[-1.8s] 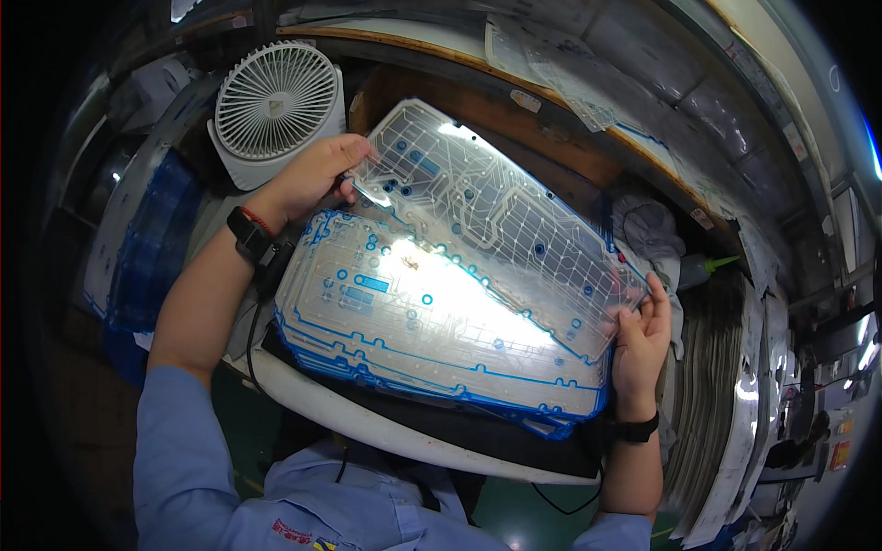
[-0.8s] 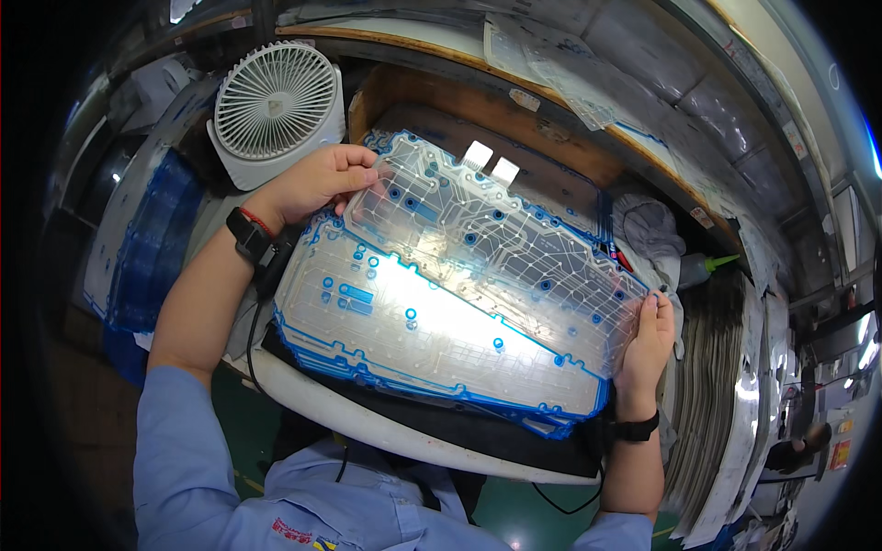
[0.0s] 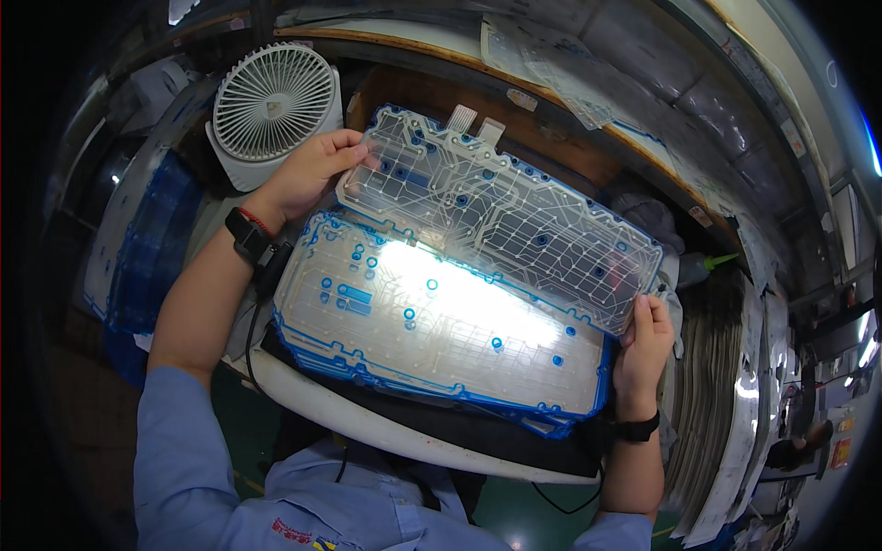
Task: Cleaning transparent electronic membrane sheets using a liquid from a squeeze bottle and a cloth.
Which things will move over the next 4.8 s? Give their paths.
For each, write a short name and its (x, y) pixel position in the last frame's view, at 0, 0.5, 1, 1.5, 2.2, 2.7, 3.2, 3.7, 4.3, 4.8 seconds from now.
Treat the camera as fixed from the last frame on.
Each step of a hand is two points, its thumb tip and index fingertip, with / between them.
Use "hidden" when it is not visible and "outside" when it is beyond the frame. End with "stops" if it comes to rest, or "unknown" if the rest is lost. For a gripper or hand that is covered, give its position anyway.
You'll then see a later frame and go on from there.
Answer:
transparent keyboard membrane sheet: (499, 220) (496, 221) (492, 214) (494, 236) (496, 226) (492, 169) stops
transparent keyboard membrane sheet: (446, 321) (446, 321) (446, 321) (446, 321) (446, 321) (446, 321) (446, 321) (448, 319) (458, 306) (468, 286)
left hand: (363, 147)/(375, 150) (362, 144)/(376, 147) (357, 141)/(370, 135) (363, 144)/(380, 146) (357, 141)/(371, 158) (350, 132)/(369, 134) (359, 145)/(376, 150) (360, 148)/(377, 153) (367, 150)/(383, 161) (369, 172)/(371, 177)
right hand: (642, 299)/(630, 296) (645, 300)/(632, 295) (652, 303)/(641, 296) (627, 306)/(643, 275) (632, 306)/(645, 275) (587, 321)/(591, 294) (567, 340)/(581, 303) (569, 338)/(584, 311) (594, 318)/(604, 311) (604, 307)/(609, 296)

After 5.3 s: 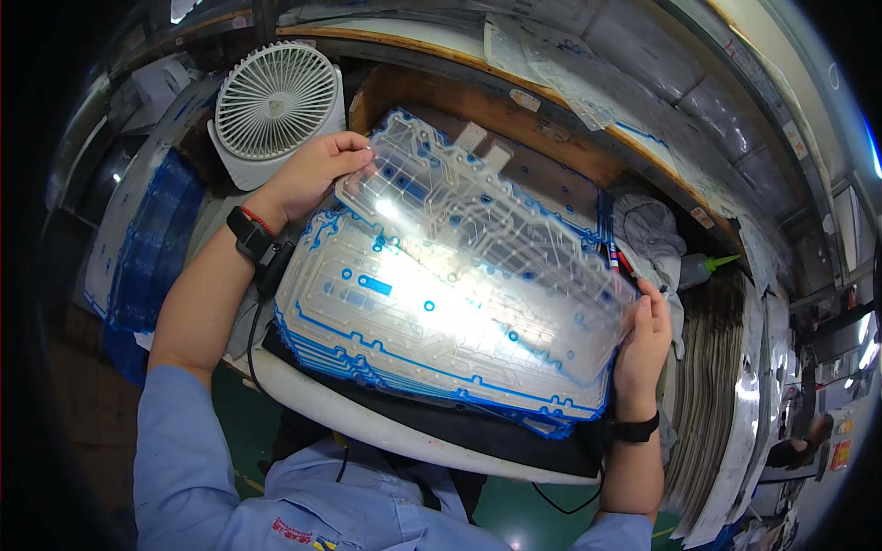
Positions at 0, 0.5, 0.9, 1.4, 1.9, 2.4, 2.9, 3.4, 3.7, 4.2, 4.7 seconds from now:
transparent keyboard membrane sheet: (493, 242) (504, 215) (495, 242) (499, 232) (497, 224) (494, 171) (494, 171) (494, 171) hidden hidden hidden
transparent keyboard membrane sheet: (452, 315) (452, 315) (452, 315) (452, 315) (452, 315) (452, 315) (466, 300) (485, 267) (493, 241) (499, 219) (496, 230)
left hand: (367, 152)/(376, 156) (360, 142)/(367, 137) (363, 141)/(380, 134) (368, 149)/(381, 166) (362, 140)/(375, 161) (356, 134)/(372, 142) (371, 171)/(381, 172) (371, 159)/(382, 174) (370, 153)/(374, 164) (365, 147)/(376, 156) (362, 151)/(370, 149)
right hand: (640, 299)/(628, 292) (668, 304)/(647, 294) (632, 306)/(646, 276) (632, 306)/(646, 280) (635, 307)/(649, 277) (607, 307)/(603, 292) (615, 306)/(612, 304) (630, 300)/(626, 294) (645, 298)/(634, 288) (642, 300)/(632, 292) (652, 305)/(650, 290)

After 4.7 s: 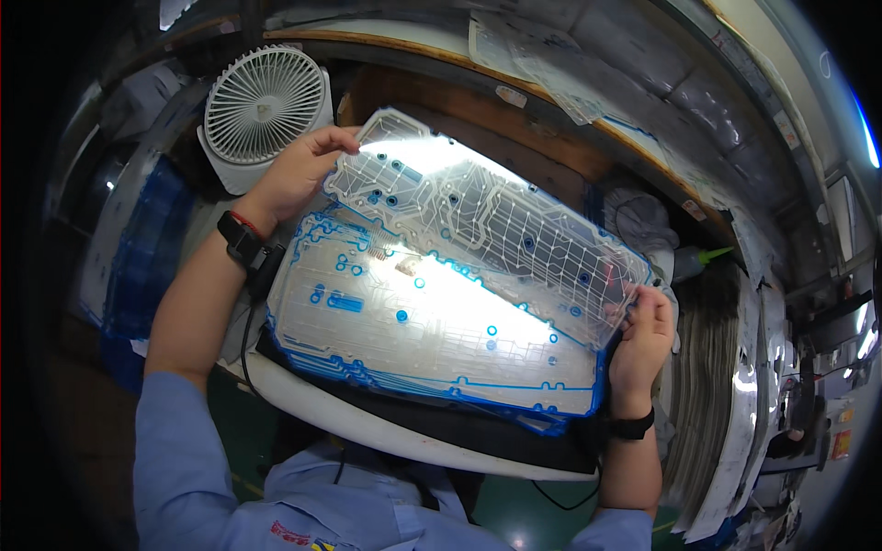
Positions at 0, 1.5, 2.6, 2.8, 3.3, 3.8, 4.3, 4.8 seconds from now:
transparent keyboard membrane sheet: (485, 227) (478, 176) (484, 166) (484, 166) hidden hidden hidden hidden
transparent keyboard membrane sheet: (438, 317) (438, 317) (476, 257) (481, 246) (479, 227) (498, 201) (489, 239) (483, 195)
left hand: (349, 152)/(358, 150) (352, 155)/(350, 166) (360, 152)/(377, 169) (361, 156)/(373, 174) (356, 159)/(364, 164) (351, 144)/(364, 143) (353, 140)/(372, 141) (342, 137)/(361, 146)
right hand: (645, 299)/(642, 283) (628, 295)/(631, 273) (640, 293)/(635, 289) (641, 293)/(637, 288) (628, 293)/(616, 288) (641, 297)/(624, 296) (622, 302)/(637, 271) (626, 299)/(640, 268)

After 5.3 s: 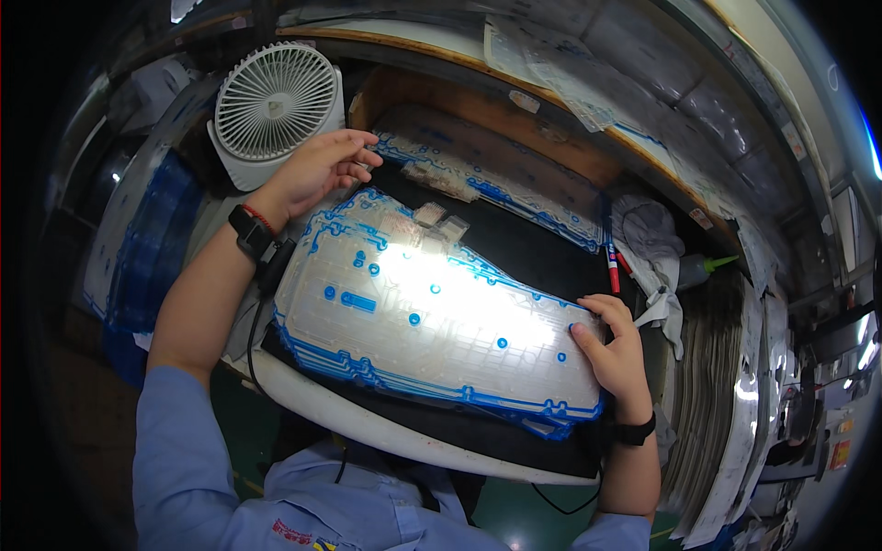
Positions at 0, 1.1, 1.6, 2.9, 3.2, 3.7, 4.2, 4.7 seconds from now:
transparent keyboard membrane sheet: (451, 324) (472, 280) (495, 232) (501, 237) (490, 191) (510, 174) stops
transparent keyboard membrane sheet: hidden hidden (450, 307) (450, 307) (450, 307) (462, 308) (470, 283) (495, 228)
left hand: (357, 138)/(373, 142) (373, 162)/(386, 163) (368, 150)/(374, 158) (372, 154)/(381, 170) (355, 133)/(371, 146) (352, 135)/(370, 140) (340, 136)/(362, 147) (353, 152)/(357, 158)
right hand: (576, 333)/(583, 306) (620, 303)/(621, 293) (640, 298)/(627, 296) (635, 306)/(652, 276) (635, 302)/(646, 275) (609, 306)/(611, 294) (625, 296)/(625, 287) (623, 291)/(618, 280)

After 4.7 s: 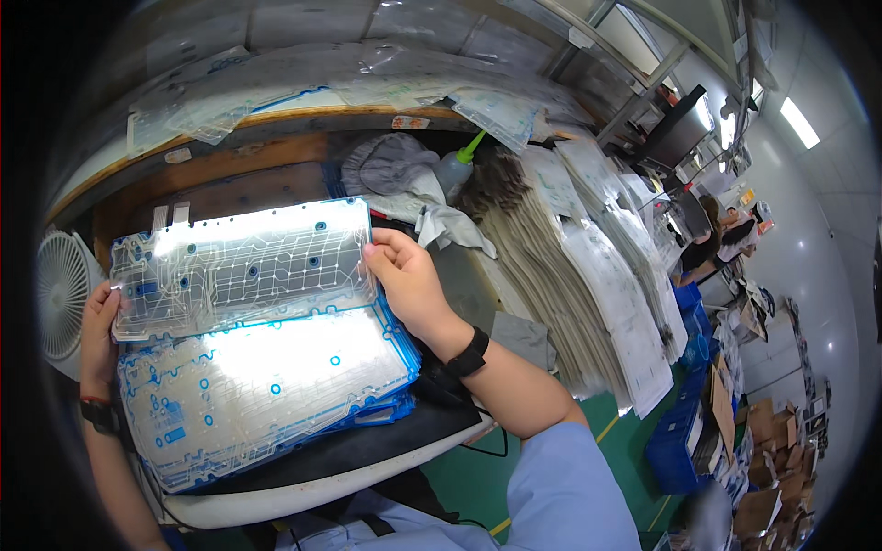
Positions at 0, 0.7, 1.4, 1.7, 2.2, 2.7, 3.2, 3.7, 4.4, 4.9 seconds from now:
transparent keyboard membrane sheet: (241, 269) (247, 290) (236, 274) (237, 276) (242, 274) (210, 223) (210, 223) (210, 223) hidden hidden
transparent keyboard membrane sheet: (255, 386) (255, 386) (255, 386) (255, 386) (255, 386) (255, 386) (253, 374) (256, 369) (235, 286) (230, 265)
left hand: (116, 290)/(121, 292) (109, 286)/(113, 277) (120, 289)/(135, 294) (122, 290)/(134, 296) (119, 287)/(133, 289) (103, 275)/(116, 261) (112, 283)/(124, 277) (115, 285)/(128, 279) (126, 293)/(135, 301) (119, 287)/(129, 289)
right hand: (368, 245)/(361, 237) (397, 234)/(374, 239) (392, 249)/(391, 223) (390, 247)/(387, 219) (389, 245)/(384, 220) (377, 254)/(371, 236) (359, 280)/(358, 278) (353, 295)/(352, 279) (390, 239)/(381, 231) (387, 242)/(377, 243)

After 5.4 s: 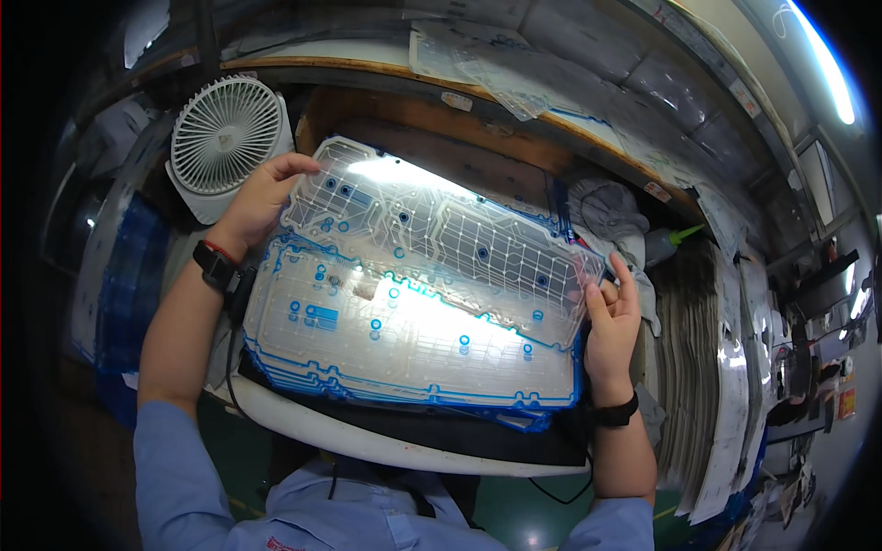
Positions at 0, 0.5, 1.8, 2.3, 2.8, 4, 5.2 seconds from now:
transparent keyboard membrane sheet: (441, 241) (451, 239) (447, 173) hidden hidden hidden hidden
transparent keyboard membrane sheet: (411, 328) (411, 328) (436, 273) (451, 224) (445, 238) (443, 176) hidden
transparent keyboard membrane sheet: hidden hidden (413, 335) (413, 335) (413, 335) (421, 330) (442, 245)
left hand: (310, 172)/(323, 167) (317, 176)/(328, 192) (314, 170)/(334, 182) (318, 176)/(331, 177) (312, 171)/(325, 158) (310, 163)/(328, 166) (313, 169)/(321, 164)
right hand: (596, 289)/(603, 264) (594, 291)/(606, 261) (589, 287)/(585, 281) (603, 281)/(590, 279) (604, 287)/(604, 269) (562, 305)/(564, 292) (610, 285)/(604, 271)

